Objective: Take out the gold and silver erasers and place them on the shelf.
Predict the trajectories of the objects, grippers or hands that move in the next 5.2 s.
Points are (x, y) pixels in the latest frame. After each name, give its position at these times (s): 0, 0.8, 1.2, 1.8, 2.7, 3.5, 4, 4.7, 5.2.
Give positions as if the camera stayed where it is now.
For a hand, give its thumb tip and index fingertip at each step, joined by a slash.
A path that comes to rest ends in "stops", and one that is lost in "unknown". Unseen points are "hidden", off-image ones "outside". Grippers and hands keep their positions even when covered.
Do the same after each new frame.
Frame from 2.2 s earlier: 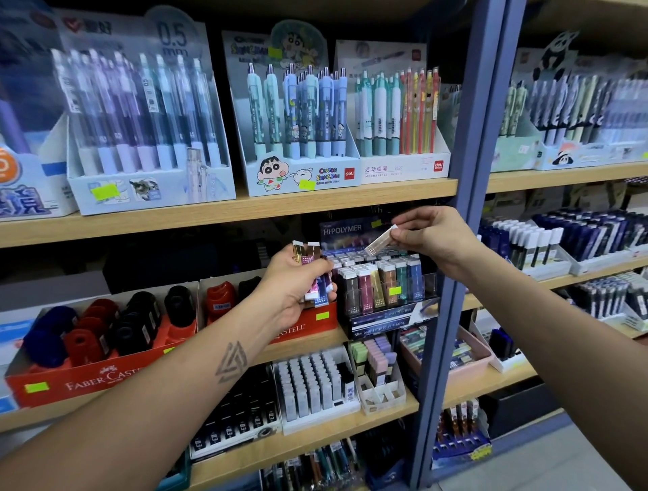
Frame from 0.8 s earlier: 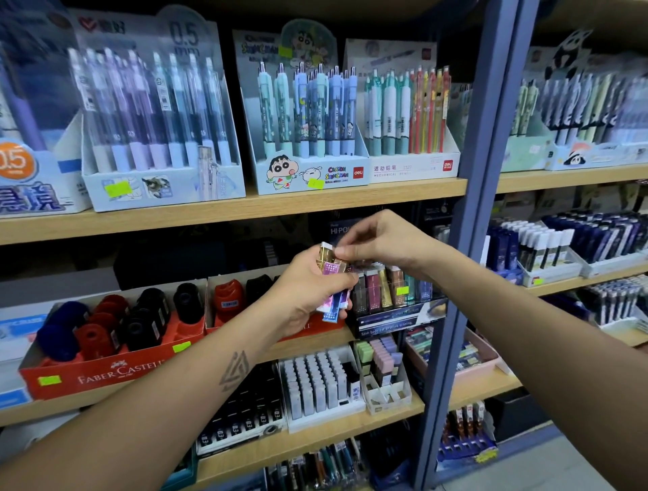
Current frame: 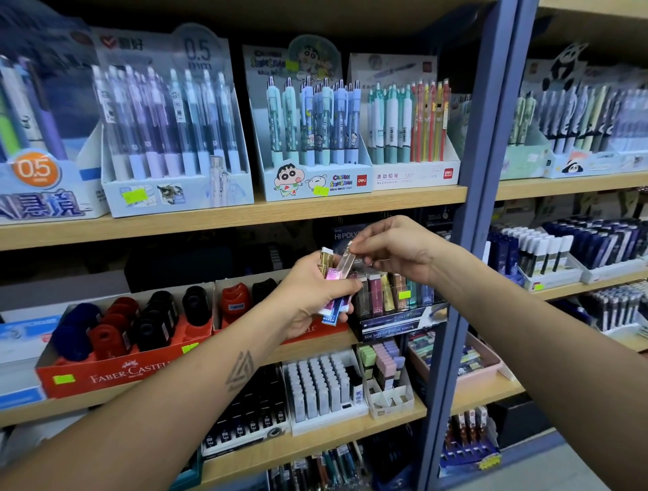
rose-gold eraser case: (345, 263) (367, 246) (365, 252) (364, 259) (357, 244) (372, 261) hidden hidden hidden
gold eraser case: (325, 260) (303, 260) (305, 261) (307, 264) (302, 263) (312, 265) (327, 269) (388, 265) (395, 259)
blue eraser case: (332, 311) (315, 305) (317, 306) (319, 309) (313, 309) (322, 310) (336, 313) stops
left hand: (361, 288)/(347, 272) (338, 280)/(325, 267) (339, 281)/(327, 268) (341, 285)/(328, 270) (335, 285)/(324, 271) (345, 286)/(332, 270) (366, 292)/(359, 283) (366, 292)/(353, 279) (369, 291)/(353, 274)
right hand: (353, 253)/(354, 247) (380, 241)/(380, 233) (379, 246)/(378, 241) (362, 253)/(361, 252) (368, 237)/(373, 230) (373, 258)/(371, 257) (329, 262)/(328, 259) (393, 253)/(391, 250) (379, 278)/(381, 271)

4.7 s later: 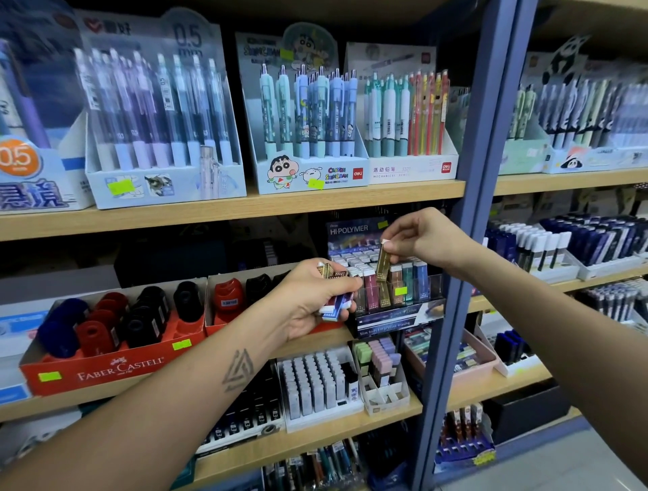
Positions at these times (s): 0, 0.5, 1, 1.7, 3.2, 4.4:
gold eraser case: (327, 271) (329, 271) (333, 273) (378, 237) hidden hidden
pink eraser case: hidden hidden hidden hidden (365, 294) (392, 247)
blue eraser case: (333, 308) (335, 311) (333, 317) (323, 315) (361, 312) (334, 265)
left hand: (362, 288)/(349, 275) (365, 288)/(348, 270) (369, 292)/(351, 267) (357, 289)/(351, 277) (391, 276)/(383, 273) (343, 256)/(344, 252)
right hand: (389, 249)/(387, 246) (374, 274)/(377, 267) (348, 254)/(345, 253) (369, 235)/(361, 230) (386, 256)/(384, 256) (398, 249)/(391, 238)

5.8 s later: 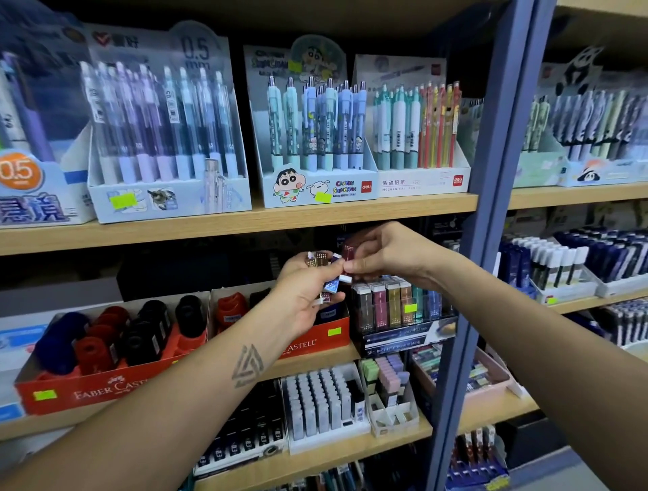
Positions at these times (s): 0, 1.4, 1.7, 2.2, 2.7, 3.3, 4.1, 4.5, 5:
pink eraser case: (349, 253) (337, 286) (384, 288) (386, 291) (354, 272) (357, 269) (397, 255) (386, 263) (376, 270)
blue eraser case: (332, 284) (351, 267) (413, 254) (439, 274) (394, 262) (384, 268) hidden hidden hidden
rose-gold eraser case: hidden (337, 259) (377, 259) (379, 267) (343, 251) (347, 254) (348, 257) (348, 258) (340, 261)
gold eraser case: hidden (323, 297) (369, 299) (374, 303) (345, 287) (341, 292) (339, 291) (339, 292) (331, 292)
purple eraser case: hidden (321, 259) (363, 259) (365, 265) (331, 251) (337, 258) (332, 256) (330, 258) (320, 259)
left hand: (344, 266)/(338, 259) (350, 271)/(355, 265) (393, 272)/(398, 267) (401, 281)/(393, 279) (356, 254)/(367, 264) (364, 263)/(363, 262) (355, 269)/(356, 267) (352, 271)/(352, 270) (342, 278)/(348, 278)
right hand: (346, 273)/(352, 262) (362, 250)/(356, 251) (429, 252)/(430, 246) (449, 263)/(449, 259) (405, 252)/(405, 251) (389, 263)/(383, 264) (408, 245)/(406, 242) (394, 257)/(393, 253) (376, 270)/(377, 267)

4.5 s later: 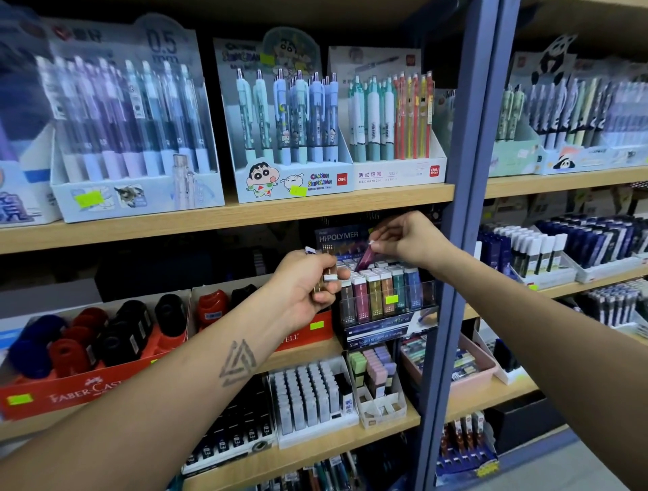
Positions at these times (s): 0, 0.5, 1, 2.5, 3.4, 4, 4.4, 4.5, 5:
rose-gold eraser case: (328, 252) (319, 255) (347, 248) hidden hidden hidden hidden hidden hidden
gold eraser case: (319, 285) (312, 286) hidden (340, 264) (369, 249) (359, 262) hidden hidden hidden
purple eraser case: (310, 252) (299, 254) (319, 253) (327, 263) (320, 272) (323, 267) (335, 264) (353, 263) (430, 257)
left hand: (332, 265)/(332, 263) (322, 271)/(327, 271) (347, 264)/(345, 262) (340, 274)/(349, 265) (332, 273)/(340, 269) (329, 266)/(337, 259) (340, 271)/(346, 261) (356, 270)/(360, 261) (400, 290)/(399, 276)
right hand: (374, 250)/(374, 245) (358, 263)/(358, 260) (354, 247)/(352, 245) (348, 245)/(343, 250) (370, 245)/(368, 245) (363, 266)/(358, 258) (369, 250)/(357, 254) (370, 240)/(364, 244) (435, 245)/(432, 240)

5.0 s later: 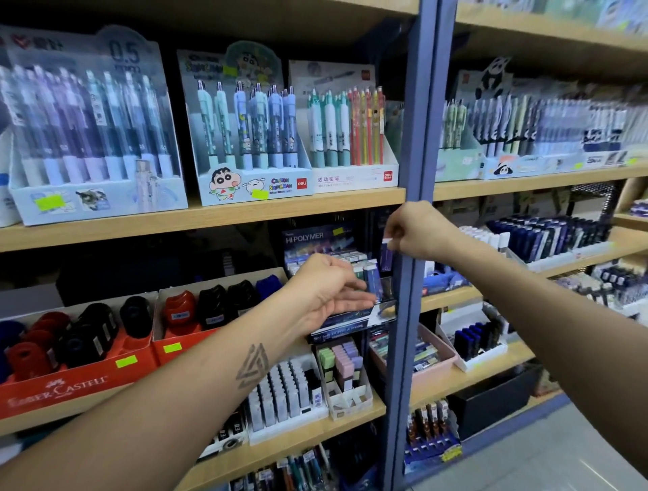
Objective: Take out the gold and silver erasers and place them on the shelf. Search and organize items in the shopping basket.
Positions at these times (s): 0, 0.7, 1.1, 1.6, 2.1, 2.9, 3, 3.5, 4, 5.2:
purple eraser case: (387, 254) (381, 269) hidden hidden hidden hidden hidden hidden hidden hidden
left hand: (356, 284)/(355, 271) (339, 299)/(344, 290) (319, 306)/(326, 296) (219, 447)/(237, 444) outside outside outside outside outside outside
right hand: (391, 243)/(388, 239) (391, 258)/(381, 259) (371, 247)/(355, 241) (239, 421)/(230, 412) outside outside outside outside outside outside

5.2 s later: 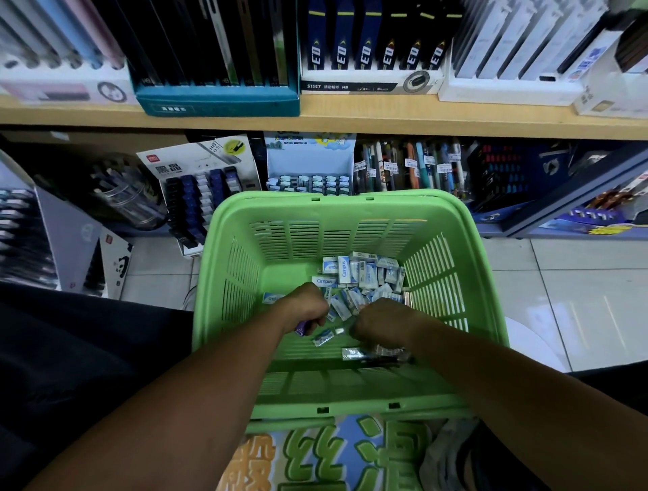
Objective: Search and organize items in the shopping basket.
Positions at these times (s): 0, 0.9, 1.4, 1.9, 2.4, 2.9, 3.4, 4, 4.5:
bunch of colored eraser cases: (306, 326) (326, 322) (329, 320) (331, 321) (339, 313) (331, 316) (331, 316) (327, 306) (333, 306)
left hand: (316, 313)/(320, 319) (342, 302)/(343, 317) (344, 298)/(347, 313) (358, 296)/(354, 310) (366, 272)/(363, 296) (357, 295)/(352, 303) (361, 279)/(355, 298) (353, 273)/(345, 286) (352, 295)/(347, 290)
right hand: (357, 334)/(359, 334) (381, 351)/(375, 346) unknown

